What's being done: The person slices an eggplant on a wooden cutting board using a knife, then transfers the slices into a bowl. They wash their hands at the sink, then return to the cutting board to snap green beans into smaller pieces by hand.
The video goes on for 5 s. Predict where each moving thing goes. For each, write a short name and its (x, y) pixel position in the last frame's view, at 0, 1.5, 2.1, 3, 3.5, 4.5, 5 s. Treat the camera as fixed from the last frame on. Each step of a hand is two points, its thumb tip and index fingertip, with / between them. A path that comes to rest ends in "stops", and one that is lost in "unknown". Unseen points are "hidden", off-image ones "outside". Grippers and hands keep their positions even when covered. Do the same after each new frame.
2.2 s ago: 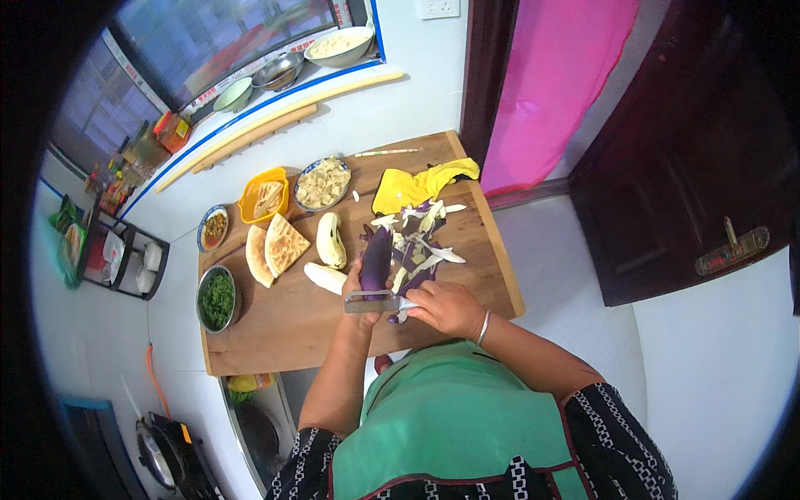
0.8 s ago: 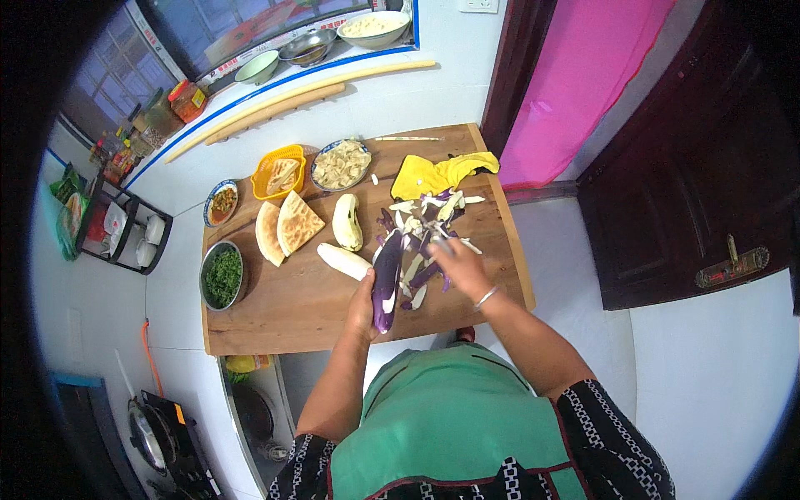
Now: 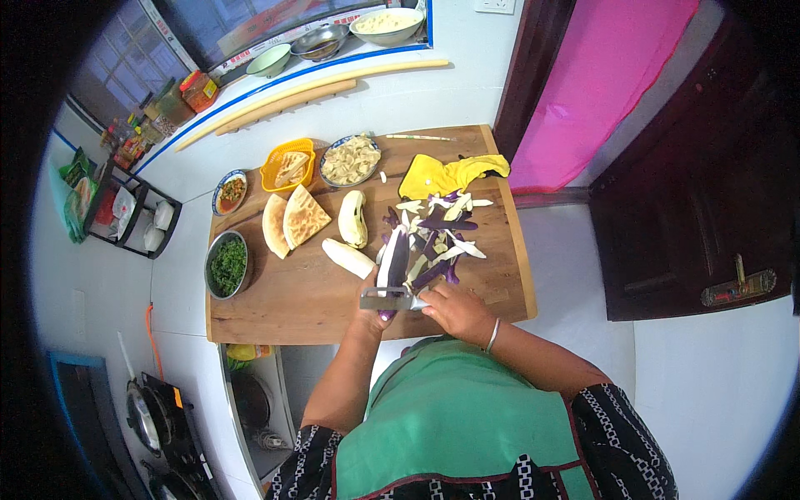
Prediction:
long eggplant: (394, 270) (405, 286) (398, 283) (394, 291) (393, 298) (381, 294) (388, 276)
metal peeler knife: (392, 300) (440, 232) (437, 236) (413, 249) (453, 234) (394, 271) (388, 296)
left hand: (373, 267)/(397, 265) (387, 276)/(411, 284) (381, 278)/(403, 282) (389, 277)/(403, 281) (386, 287)/(403, 288) (366, 274)/(391, 281) (373, 266)/(398, 267)
right hand: (428, 312)/(425, 298) (460, 249)/(461, 250) (453, 248)/(455, 245) (423, 266)/(436, 259) (450, 248)/(460, 240) (414, 293)/(423, 279) (421, 312)/(421, 300)

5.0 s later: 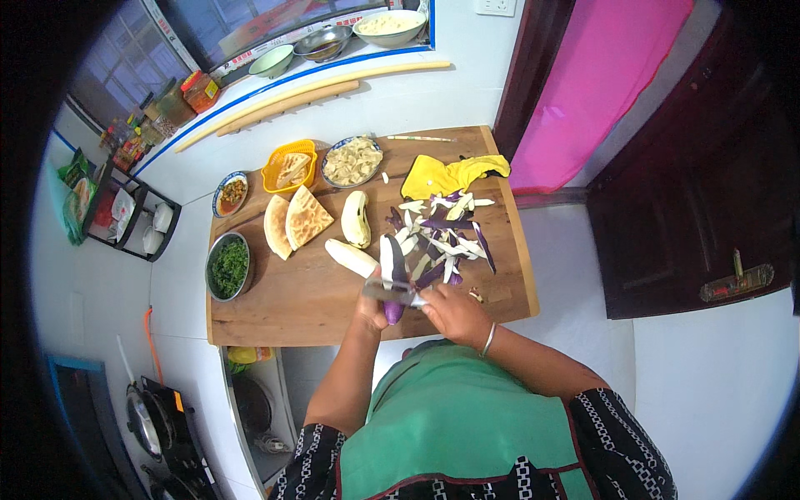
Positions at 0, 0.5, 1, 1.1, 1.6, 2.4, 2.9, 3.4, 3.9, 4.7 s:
long eggplant: (392, 275) (385, 278) (387, 284) (386, 285) (397, 296) (395, 284) (388, 285) (396, 276) (391, 284) (391, 287)
metal peeler knife: (394, 294) (386, 297) (387, 289) (389, 286) (439, 250) (390, 305) (401, 274) (392, 295) (448, 245) (445, 244)
left hand: (378, 265)/(402, 266) (366, 267)/(391, 269) (371, 271)/(394, 278) (372, 269)/(395, 278) (384, 280)/(403, 288) (377, 266)/(401, 273) (371, 265)/(399, 274) (377, 266)/(402, 269) (377, 270)/(398, 278) (373, 278)/(397, 285)
right hand: (427, 309)/(427, 298) (420, 307)/(420, 295) (420, 299)/(424, 294) (421, 296)/(427, 291) (457, 260)/(461, 262) (425, 319)/(425, 306) (433, 292)/(434, 283) (425, 310)/(424, 295) (463, 255)/(466, 258) (459, 256)/(465, 260)

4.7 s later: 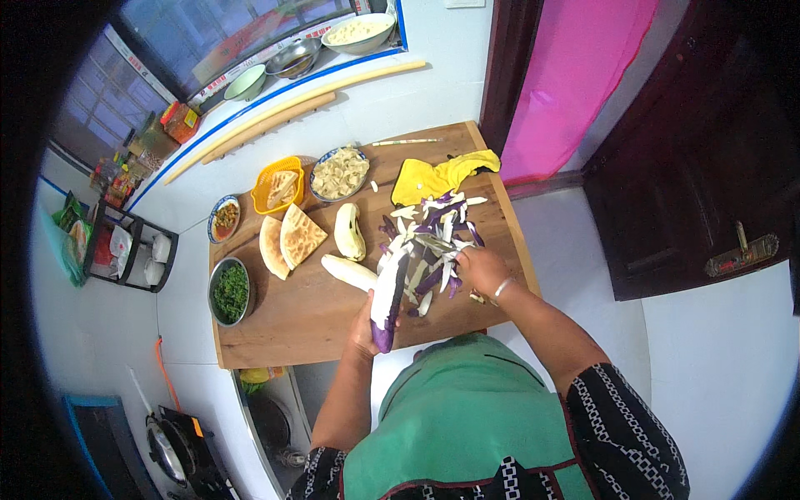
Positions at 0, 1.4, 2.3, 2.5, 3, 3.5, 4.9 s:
long eggplant: (389, 297) (388, 288) (386, 303) (387, 298) (393, 286) (384, 301) (397, 319)
metal peeler knife: (440, 247) (389, 312) (404, 267) (427, 249) (434, 238) (419, 262) (433, 252)
left hand: (370, 289)/(395, 294) (371, 279)/(396, 282) (372, 293)/(389, 299) (368, 295)/(387, 301) (338, 285)/(372, 275) (361, 268)/(390, 272) (389, 284)/(412, 296)
right hand: (455, 259)/(461, 262) (424, 320)/(421, 308) (432, 281)/(437, 278) (448, 261)/(453, 268) (435, 261)/(434, 263) (432, 285)/(435, 273) (457, 268)/(454, 258)

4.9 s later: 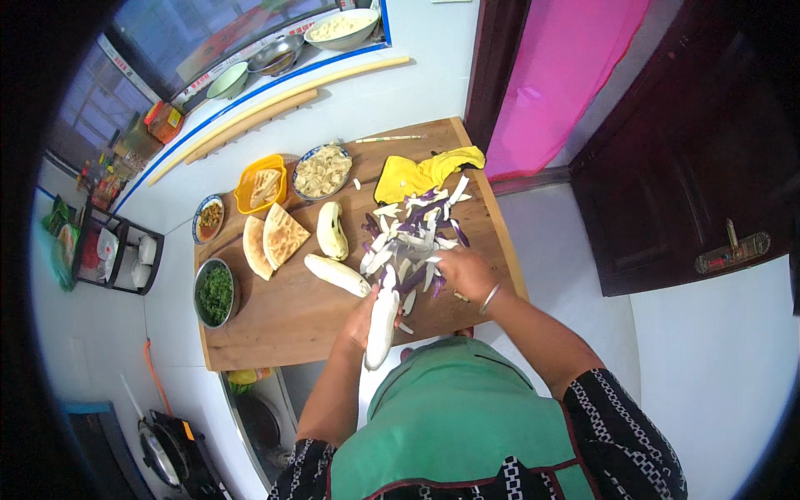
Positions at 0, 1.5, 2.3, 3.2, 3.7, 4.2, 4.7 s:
metal peeler knife: (418, 251) (378, 292) (389, 272) (375, 303) (379, 299) stops
left hand: (374, 284)/(397, 297) (361, 283)/(384, 287) (367, 284)/(387, 289) (356, 281)/(383, 283) (359, 283)/(385, 290) stops
right hand: (442, 267)/(439, 258) (414, 301)/(408, 288) (420, 287)/(417, 275) (411, 315)/(404, 301) (415, 309)/(407, 297) (413, 302)/(407, 289) (420, 306)/(415, 292)

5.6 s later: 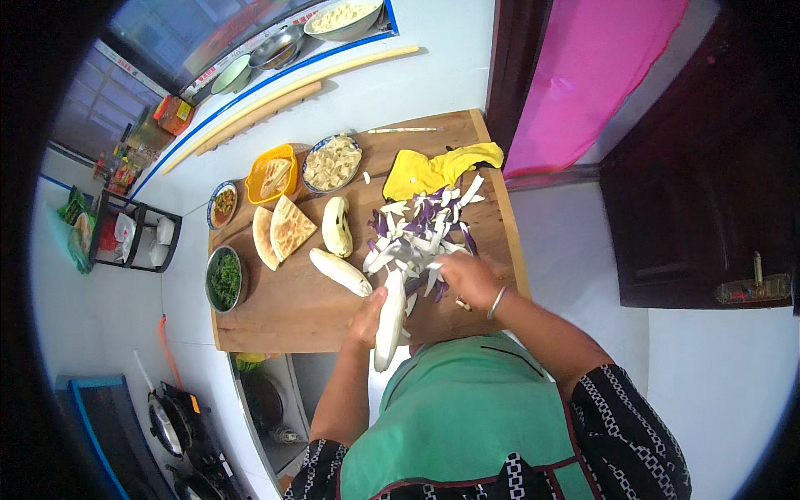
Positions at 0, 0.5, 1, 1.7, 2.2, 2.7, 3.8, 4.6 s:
long eggplant: (390, 319) (362, 299) (309, 304) (294, 299) stops
metal peeler knife: (419, 257) (426, 251) (356, 254) (325, 283) stops
peeled long eggplant: (340, 271) (340, 271) (339, 270) (309, 268) (308, 282) stops
purple-lined waste bin: hidden hidden hidden hidden hidden hidden (431, 278) (424, 364)
left hand: (384, 289)/(401, 293) (376, 283)/(374, 270) (304, 280)/(296, 276) (325, 296)/(324, 286) (368, 267)/(365, 251) (386, 325)/(382, 313) (422, 305)/(424, 302) (417, 385)/(419, 380)
right hand: (443, 271)/(440, 264) (449, 269)/(450, 265) (361, 277)/(368, 268) (350, 288)/(353, 277) (421, 235)/(421, 228) (391, 321)/(387, 314) (443, 292)/(444, 290) (443, 373)/(452, 376)

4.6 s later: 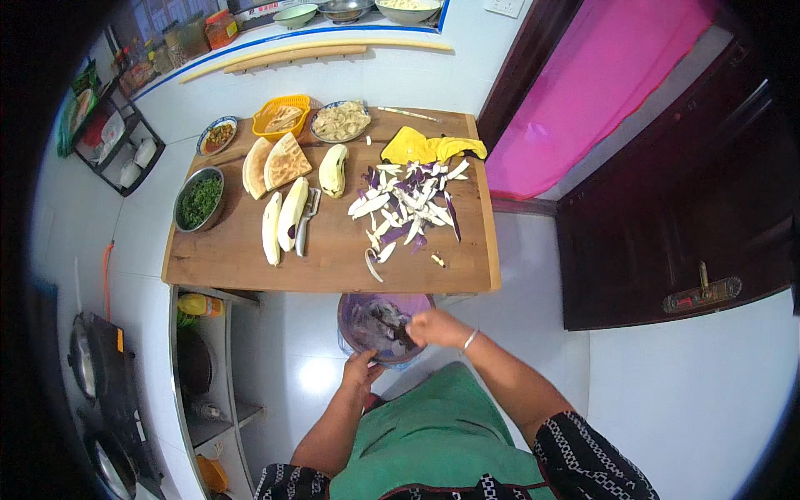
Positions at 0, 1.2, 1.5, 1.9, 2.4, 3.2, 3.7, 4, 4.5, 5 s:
purple-lined waste bin: (385, 325) (393, 316) (387, 322) (388, 325) (373, 332) (364, 336) (377, 320) (380, 322) (348, 321) (383, 321)
yellow cloth: (429, 147) (429, 147) (429, 147) (429, 147) (429, 147) (429, 147) (423, 144) (403, 174) (349, 266) (427, 181)
pile of eggplant peels: (408, 203) (394, 229) (391, 276) (386, 327) (367, 342) (355, 336) (376, 320) (378, 320) (346, 322) (374, 322)
left hand: (373, 350)/(373, 348) (386, 334)/(386, 336) (382, 339)/(382, 340) (377, 348)/(379, 348) (360, 355)/(361, 356) (350, 369)/(349, 368) (363, 336)/(362, 337) (367, 334)/(366, 334) (335, 338)/(337, 338) (364, 339)/(364, 338)
right hand: (409, 330)/(415, 338) (392, 250)/(395, 230) (388, 308)/(386, 286) (434, 269)/(437, 260) (405, 266)/(405, 260) (371, 153)/(370, 146) (409, 159)/(404, 146) (405, 187)/(396, 179) (351, 289)/(338, 283) (447, 171)/(436, 157)

